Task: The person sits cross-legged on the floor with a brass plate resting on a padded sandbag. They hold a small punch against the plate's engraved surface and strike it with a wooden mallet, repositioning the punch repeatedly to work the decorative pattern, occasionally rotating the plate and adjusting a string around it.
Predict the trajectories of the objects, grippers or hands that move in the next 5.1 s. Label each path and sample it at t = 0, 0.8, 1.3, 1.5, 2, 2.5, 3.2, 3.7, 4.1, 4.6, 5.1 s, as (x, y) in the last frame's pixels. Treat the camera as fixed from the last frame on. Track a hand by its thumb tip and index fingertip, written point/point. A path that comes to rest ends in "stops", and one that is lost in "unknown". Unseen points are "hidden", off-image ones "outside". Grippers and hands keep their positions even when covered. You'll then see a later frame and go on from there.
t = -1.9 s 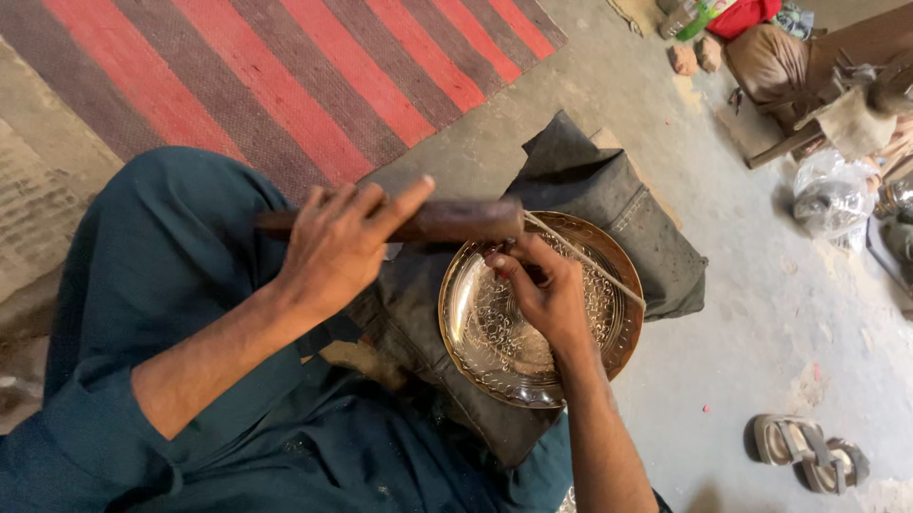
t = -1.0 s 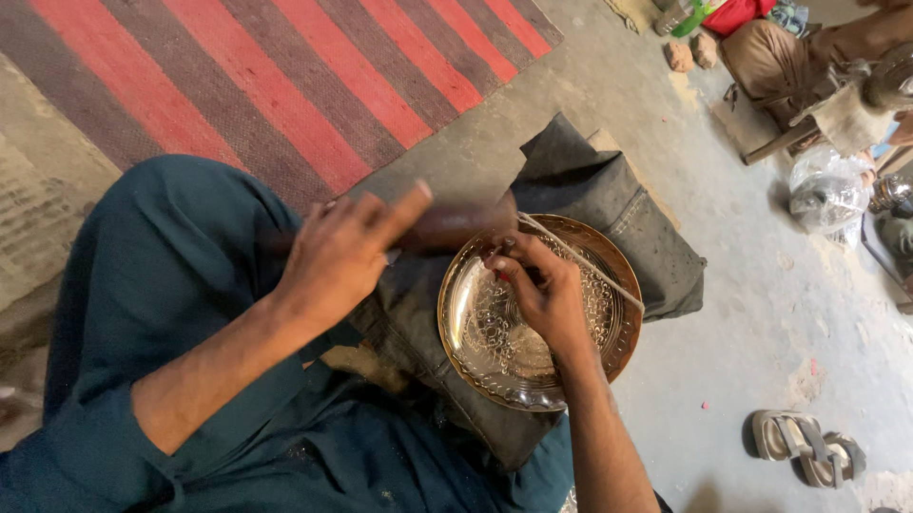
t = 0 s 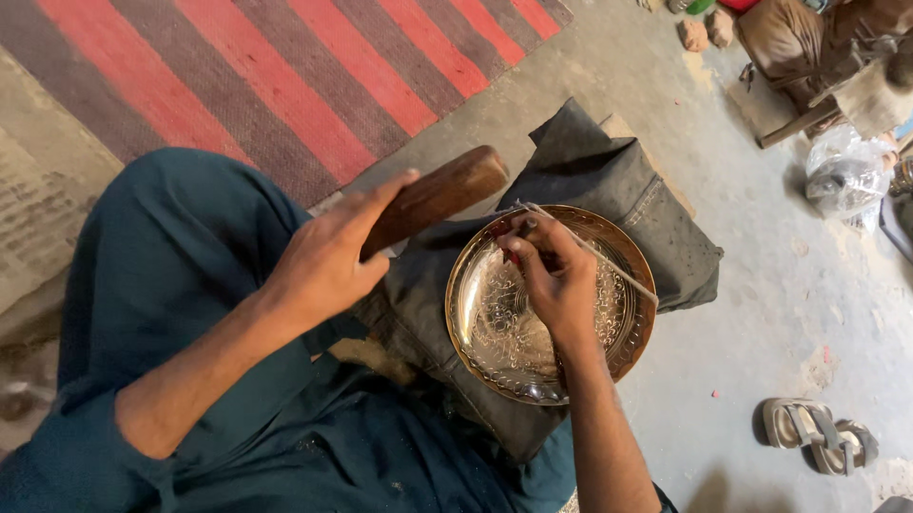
dark wooden mallet: (395, 218) (410, 186) (400, 202) (418, 191) (420, 194) (401, 201) (426, 190) (403, 206) (400, 211) (214, 438) (303, 455)
small metal punch with red band: (515, 239) (511, 235) (514, 230) (515, 229) (515, 229) (514, 238) (512, 232) (508, 236) (507, 236) (650, 315) (663, 346)
left hand: (387, 255)/(407, 170) (401, 229)/(419, 149) (386, 235)/(425, 157) (405, 228)/(435, 142) (403, 216)/(441, 150) (384, 206)/(449, 168) (396, 223)/(426, 149) (383, 209)/(439, 173) (373, 211)/(433, 171) (192, 442)/(234, 378) (405, 304)/(397, 295)
right hand: (513, 243)/(518, 221) (507, 245)/(509, 222) (512, 242)/(525, 216) (510, 242)/(524, 217) (511, 239)/(523, 215) (511, 241)/(516, 219) (511, 241)/(520, 212) (506, 242)/(507, 221) (505, 243)/(507, 218) (660, 312)/(668, 299) (671, 345)/(676, 328)

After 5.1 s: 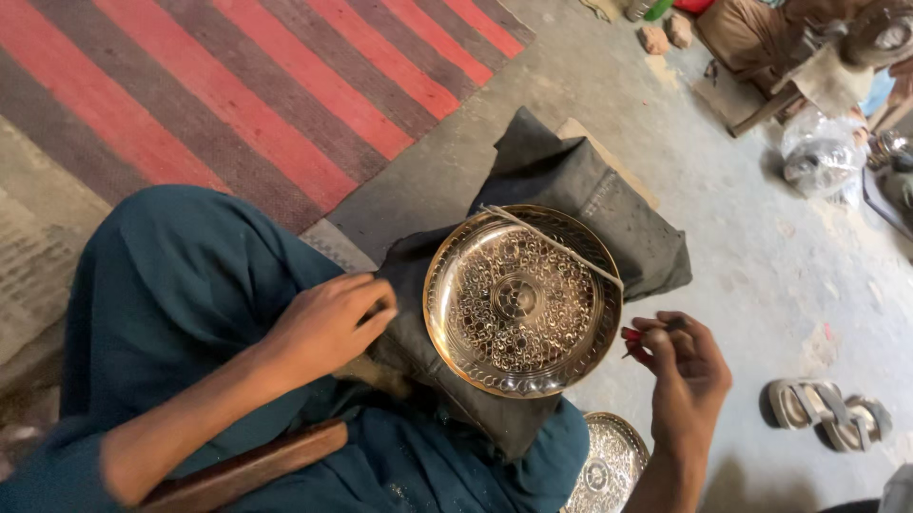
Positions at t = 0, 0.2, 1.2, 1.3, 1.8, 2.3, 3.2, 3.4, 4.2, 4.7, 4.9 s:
dark wooden mallet: (235, 475) (235, 475) (235, 475) (235, 475) (235, 475) (235, 475) (235, 475) (235, 475) (315, 421) (215, 408) (238, 342)
small metal punch with red band: (648, 333) (632, 332) (630, 350) (612, 363) (609, 362) (638, 298) hidden hidden (621, 353) (514, 257) (502, 251)
engraved brass plate: (522, 299) (522, 300) (495, 349) (497, 350) (532, 294) (528, 302) stops
beige string: (559, 245) (559, 245) (546, 272) (546, 278) (592, 235) (588, 250) (572, 259) stops
left hand: (392, 317)/(384, 309) (429, 313)/(410, 305) (473, 263)/(491, 219) (478, 262)/(499, 234) (501, 212)/(527, 193) (543, 228)/(555, 209) (503, 197)/(485, 211) (498, 197)/(495, 203) (299, 418)/(300, 391) (209, 439)/(230, 361) (247, 397)/(236, 320)
right hand: (655, 331)/(658, 314) (636, 330)/(636, 312) (650, 334)/(649, 319) (633, 334)/(617, 319) (640, 321)/(615, 351) (613, 289)/(616, 297) (659, 272)/(634, 294) (648, 289)/(627, 306) (630, 376)/(625, 352) (508, 269)/(511, 256) (500, 267)/(501, 247)

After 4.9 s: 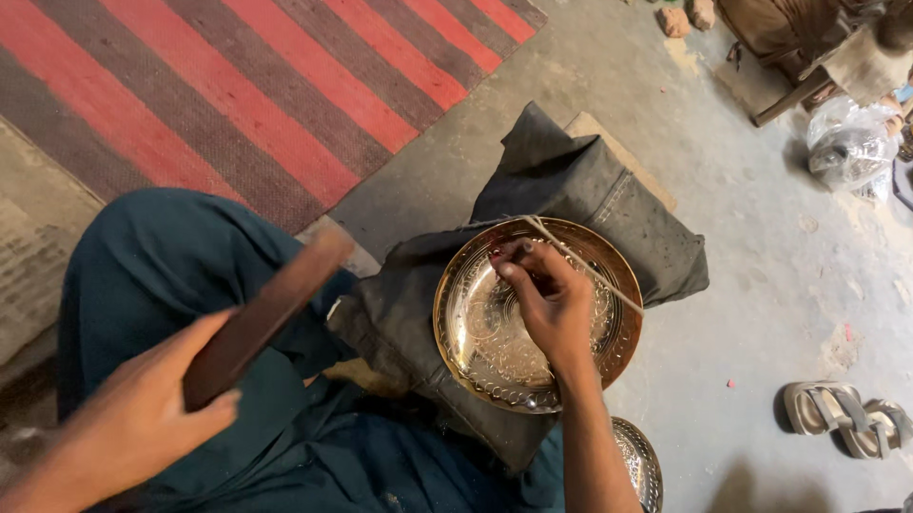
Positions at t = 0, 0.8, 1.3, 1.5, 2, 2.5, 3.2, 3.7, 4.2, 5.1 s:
dark wooden mallet: (228, 353) (378, 250) (400, 243) (405, 237) (377, 233) (403, 226) (397, 221) (394, 216) (398, 213) (404, 206)
left hand: (245, 401)/(235, 321) (368, 276)/(405, 201) (385, 247)/(436, 191) (385, 242)/(434, 184) (374, 216)/(439, 186) (393, 228)/(436, 182) (381, 218)/(438, 182) (392, 211)/(438, 180) (373, 219)/(429, 176) (390, 212)/(434, 165)

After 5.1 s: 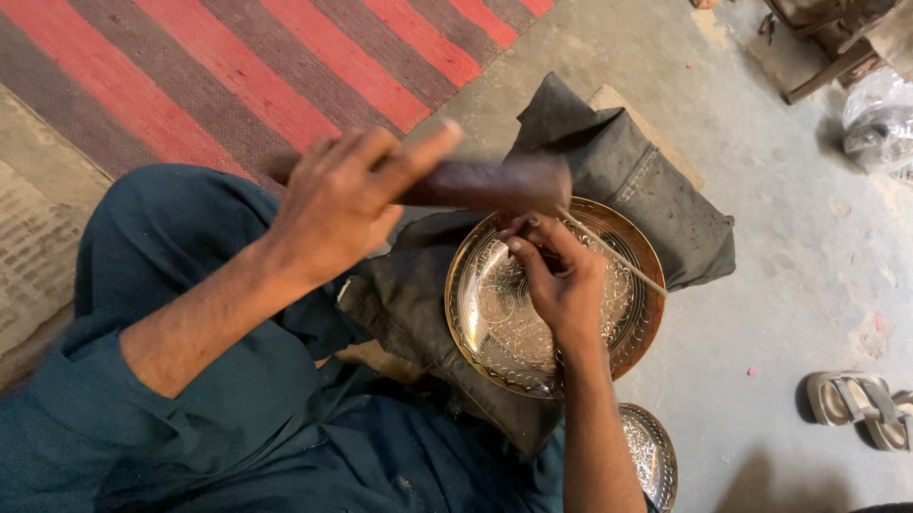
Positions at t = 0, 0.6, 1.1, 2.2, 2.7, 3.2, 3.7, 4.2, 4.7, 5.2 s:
dark wooden mallet: (417, 181) (409, 196) (411, 180) (438, 176) (409, 177) (435, 175) (414, 179) (401, 169) (334, 333) (324, 402)
small metal punch with red band: (519, 228) (527, 223) (520, 230) (528, 224) (528, 226) (532, 219) (525, 220) (523, 220) (632, 278) (688, 336)
left hand: (402, 191)/(448, 140) (392, 238)/(435, 147) (402, 170)/(465, 144) (427, 177)/(476, 129) (398, 174)/(458, 144) (411, 203)/(450, 132) (382, 191)/(449, 141) (398, 164)/(458, 138) (321, 380)/(325, 300) (403, 311)/(400, 280)
right hand: (512, 243)/(513, 227) (523, 235)/(528, 220) (515, 238)/(519, 215) (523, 233)/(532, 215) (523, 233)/(534, 207) (521, 235)/(533, 210) (520, 230)/(529, 207) (518, 230)/(524, 206) (638, 267)/(656, 247) (688, 337)/(701, 319)

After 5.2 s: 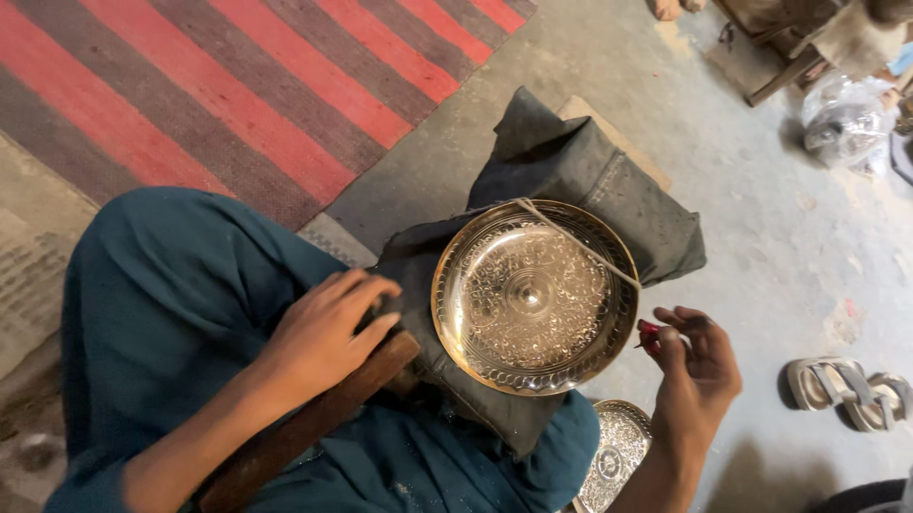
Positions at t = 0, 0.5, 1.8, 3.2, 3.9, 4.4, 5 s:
dark wooden mallet: (317, 418) (317, 418) (321, 381) (423, 205) (390, 206) (415, 203) (399, 201)
small metal punch with red band: (668, 331) (637, 321) (520, 252) (517, 237) stops
left hand: (393, 321)/(388, 291) (435, 292)/(424, 282) (337, 416)/(330, 363) (396, 241)/(434, 168) (387, 200)/(449, 170) (395, 214)/(442, 163) (393, 200)/(444, 168)
right hand: (668, 331)/(678, 313) (621, 316)/(628, 292) (519, 265)/(520, 242) (508, 247)/(520, 224) (507, 248)/(515, 220) (508, 248)/(514, 227) (506, 247)/(511, 234)

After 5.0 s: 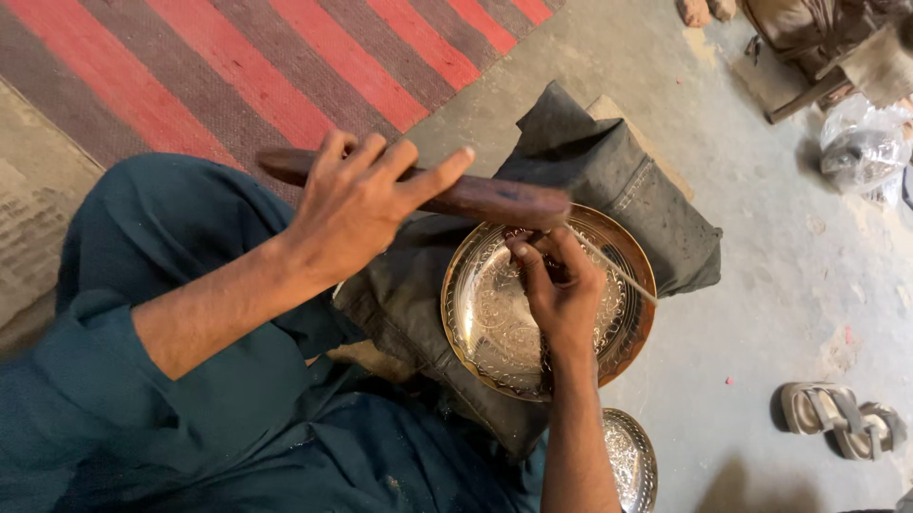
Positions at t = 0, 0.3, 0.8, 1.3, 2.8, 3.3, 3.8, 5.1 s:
dark wooden mallet: (417, 188) (441, 176) (410, 190) (436, 176) (447, 169) (412, 163) (471, 155) (421, 172)
left hand: (407, 186)/(465, 158) (411, 183)/(470, 154) (408, 188)/(468, 149) (406, 196)/(459, 143) (416, 198)/(476, 130) (394, 177)/(457, 124) (431, 182)/(498, 117) (423, 176)/(483, 138)
right hand: (518, 245)/(524, 232) (518, 244)/(528, 221) (517, 246)/(523, 228) (518, 246)/(526, 221) (529, 239)/(546, 213) (533, 235)/(548, 211) (529, 237)/(548, 212) (528, 236)/(536, 223)

